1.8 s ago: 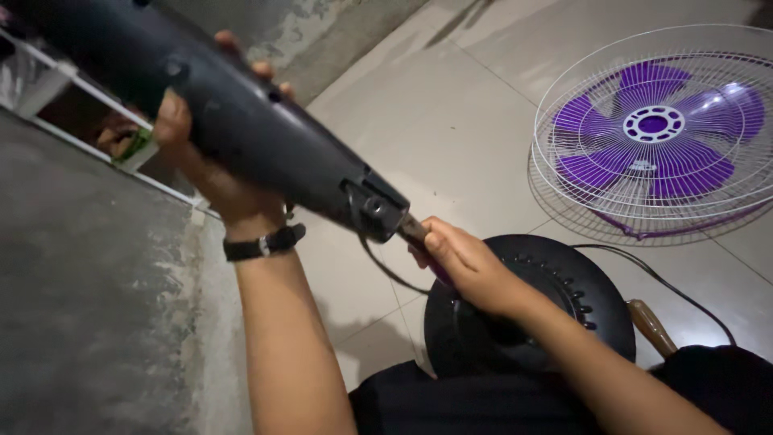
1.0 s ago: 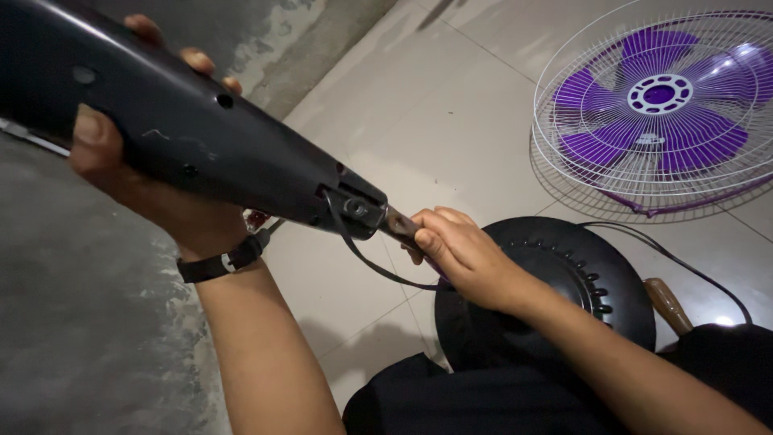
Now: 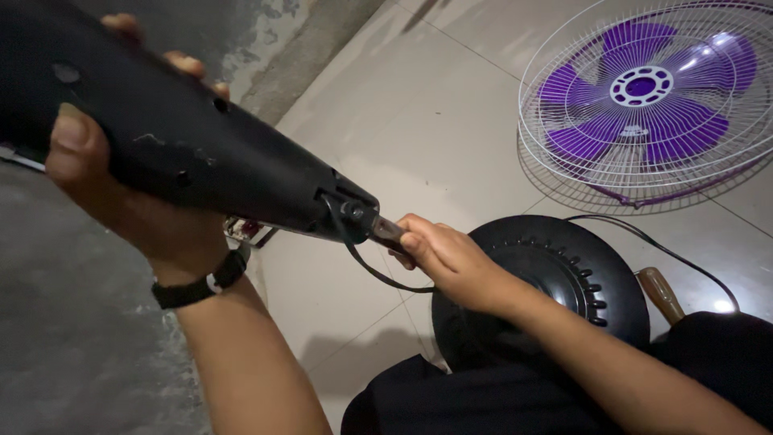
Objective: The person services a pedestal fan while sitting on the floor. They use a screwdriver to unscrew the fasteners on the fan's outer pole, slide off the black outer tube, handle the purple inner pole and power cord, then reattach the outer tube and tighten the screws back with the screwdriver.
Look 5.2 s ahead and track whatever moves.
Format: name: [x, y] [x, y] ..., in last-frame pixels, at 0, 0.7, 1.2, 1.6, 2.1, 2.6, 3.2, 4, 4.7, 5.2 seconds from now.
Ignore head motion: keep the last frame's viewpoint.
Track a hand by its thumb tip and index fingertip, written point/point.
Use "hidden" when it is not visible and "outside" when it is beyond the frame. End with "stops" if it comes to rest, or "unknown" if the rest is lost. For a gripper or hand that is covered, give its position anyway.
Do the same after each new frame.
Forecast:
black fan outer tube housing: [157, 127] [189, 132] [224, 151] [250, 163] [262, 172] [250, 170] [248, 146] [190, 179] [164, 239] [172, 242]
fan stand with round black base and purple-collared pole: [527, 298] [539, 284] [544, 279] [558, 275] [574, 281] [581, 277] [588, 264] [546, 264] [540, 259] [544, 265]
left hand: [98, 157]/[128, 69] [149, 157]/[181, 63] [161, 174]/[175, 80] [147, 189]/[179, 88] [171, 199]/[195, 104] [154, 195]/[186, 100] [159, 164]/[197, 70] [176, 225]/[212, 148] [163, 291]/[80, 200] [148, 291]/[109, 196]
right hand: [402, 237]/[403, 258] [402, 235]/[404, 253] [402, 233]/[406, 250] [404, 236]/[399, 243] [407, 241]/[406, 242] [404, 243]/[402, 240] [414, 232]/[405, 241] [412, 252]/[416, 274] [398, 279]/[397, 282] [395, 279]/[397, 286]

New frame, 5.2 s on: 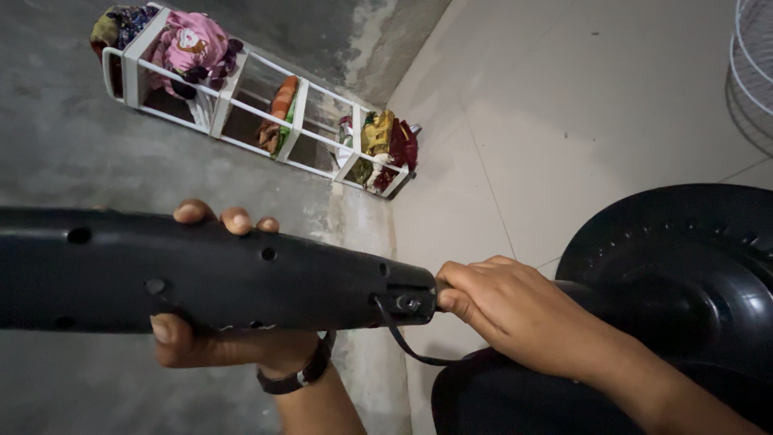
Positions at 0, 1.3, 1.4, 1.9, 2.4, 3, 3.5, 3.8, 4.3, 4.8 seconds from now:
black fan outer tube housing: [199, 273] [210, 288] [211, 287] [215, 283] [228, 300] [249, 296] [273, 300] [252, 293] [236, 290] [232, 281]
fan stand with round black base and purple-collared pole: [670, 308] [677, 315] [678, 315] [680, 316] [690, 314] [655, 294] [651, 287] [654, 293] [646, 295] [653, 305]
left hand: [164, 328]/[157, 234] [159, 339]/[133, 254] [163, 340]/[132, 257] [158, 339]/[132, 255] [127, 345]/[130, 273] [172, 337]/[182, 262] [176, 318]/[185, 254] [161, 317]/[175, 251] [132, 312]/[152, 244] [146, 309]/[169, 243]
right hand: [438, 298]/[450, 298] [415, 305]/[435, 305] [415, 305]/[436, 303] [413, 306]/[434, 304] [413, 313]/[429, 306] [430, 304]/[440, 298] [440, 307]/[452, 302] [436, 300]/[447, 293] [413, 304]/[428, 292] [414, 310]/[430, 290]

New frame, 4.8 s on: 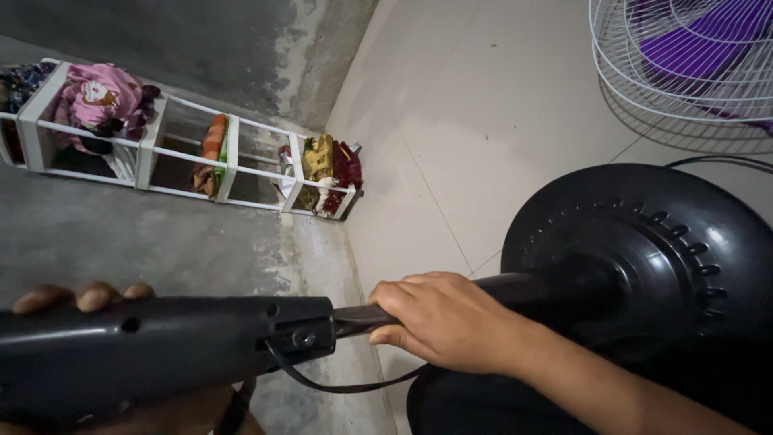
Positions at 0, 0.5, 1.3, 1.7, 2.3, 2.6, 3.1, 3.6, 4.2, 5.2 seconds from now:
black fan outer tube housing: [151, 350] [159, 338] [117, 370] [165, 370] [192, 319] [186, 331] [156, 327] [104, 354] [126, 340] [129, 334]
fan stand with round black base and purple-collared pole: [604, 286] [600, 280] [595, 285] [593, 299] [565, 293] [550, 305] [540, 309] [532, 317] [531, 322] [539, 322]
left hand: [28, 413]/[56, 321] [26, 412]/[58, 317] [43, 434]/[78, 341] [75, 427]/[107, 341] [101, 373]/[134, 297] [87, 387]/[123, 311] [75, 376]/[116, 300] [65, 386]/[109, 296] [97, 385]/[140, 295] [194, 389]/[207, 283]
right hand: [371, 339]/[385, 312] [379, 331]/[395, 306] [388, 312]/[404, 287] [394, 322]/[411, 302] [375, 321]/[390, 301] [363, 333]/[377, 315] [352, 331]/[365, 312] [355, 331]/[371, 319] [343, 343]/[356, 321] [344, 338]/[359, 314]

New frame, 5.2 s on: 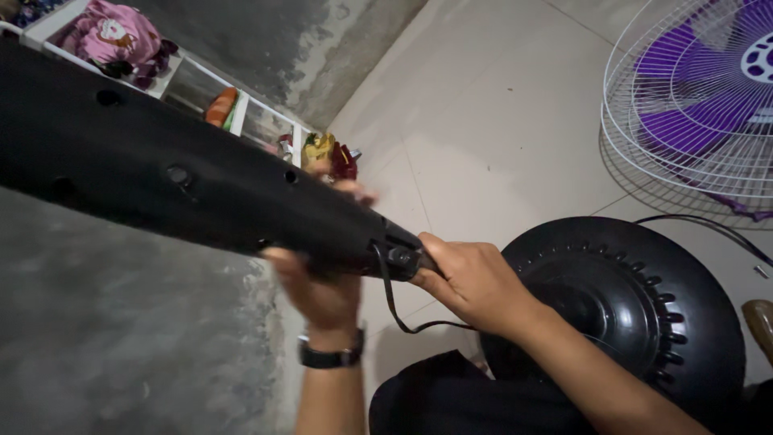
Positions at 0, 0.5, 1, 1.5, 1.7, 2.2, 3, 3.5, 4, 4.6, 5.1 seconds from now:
black fan outer tube housing: [187, 175] [202, 190] [255, 201] [264, 206] [274, 214] [308, 238] [316, 232] [303, 214] [312, 229] [314, 233] [281, 209]
fan stand with round black base and purple-collared pole: [592, 317] [587, 313] [583, 315] [566, 318] stops
left hand: [267, 262]/[280, 158] [343, 281]/[380, 214] [336, 277]/[385, 219] [347, 270]/[386, 216] [358, 274]/[388, 220] [357, 278]/[395, 246] [367, 268]/[397, 228] [362, 259]/[403, 227] [375, 288]/[401, 229] [378, 274]/[406, 223] [376, 279]/[405, 225]
right hand: [410, 275]/[423, 256] [408, 274]/[424, 265] [411, 283]/[432, 263] [472, 275]/[477, 241] [577, 208]/[573, 187] outside [719, 272]/[720, 260] [670, 207]/[678, 202] [613, 232]/[622, 221] [584, 214]/[582, 211] [570, 193]/[583, 182]

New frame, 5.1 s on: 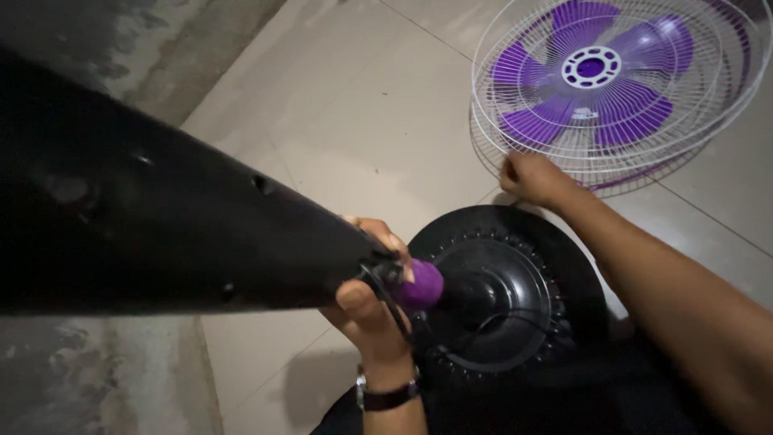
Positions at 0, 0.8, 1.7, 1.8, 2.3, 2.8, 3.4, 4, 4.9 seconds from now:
black fan outer tube housing: [163, 217] [159, 196] [229, 206] [234, 214] [240, 219] [227, 219] [212, 210] [212, 211] [205, 207]
small silver screw: hidden [408, 264] [412, 268] [406, 274] [401, 265] [404, 263] [408, 279] stops
left hand: [353, 300]/[356, 224] [361, 308]/[383, 247] [366, 289]/[381, 237] [367, 290]/[381, 235] [367, 297]/[379, 240] [367, 294]/[378, 240] [365, 292]/[384, 243] stops
right hand: [487, 180]/[494, 169] [423, 286]/[427, 261] [420, 274]/[429, 255] [415, 277]/[426, 260] [402, 261]/[437, 271] [410, 257]/[427, 287] [423, 295]/[432, 262] [420, 292]/[427, 262] [412, 290]/[423, 260]

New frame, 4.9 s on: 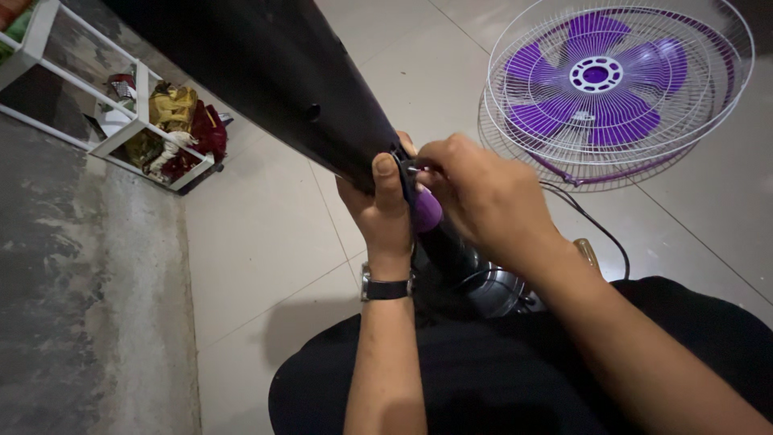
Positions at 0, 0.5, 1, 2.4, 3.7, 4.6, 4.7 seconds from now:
black fan outer tube housing: [284, 79] [290, 84] [291, 84] [289, 66] [308, 80] [305, 83] [297, 81]
right hand: [419, 177]/[430, 157] [413, 163]/[426, 163] [415, 164]/[432, 172] [414, 163]/[432, 172] [417, 162]/[431, 166] [422, 155]/[427, 176] [456, 132]/[451, 171]

